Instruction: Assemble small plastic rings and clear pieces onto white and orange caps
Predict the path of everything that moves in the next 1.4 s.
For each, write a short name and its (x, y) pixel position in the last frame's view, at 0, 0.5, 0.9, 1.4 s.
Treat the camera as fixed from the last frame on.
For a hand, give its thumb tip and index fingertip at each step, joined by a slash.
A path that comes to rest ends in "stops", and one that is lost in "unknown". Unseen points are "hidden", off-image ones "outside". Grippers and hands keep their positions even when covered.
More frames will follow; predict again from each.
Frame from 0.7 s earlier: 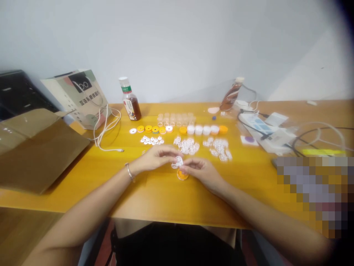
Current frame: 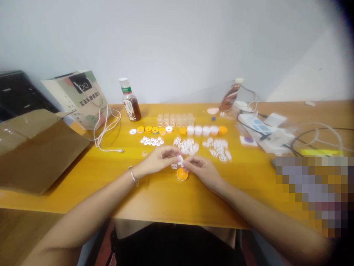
small white plastic ring piece: (180, 160) (177, 161) (181, 168) (182, 169)
left hand: (181, 159)/(184, 155) (179, 162)/(180, 154) (182, 169)/(184, 168) (184, 172)/(184, 170)
right hand: (182, 163)/(184, 168) (182, 183)/(181, 168) (180, 177)/(182, 170) (180, 177)/(182, 172)

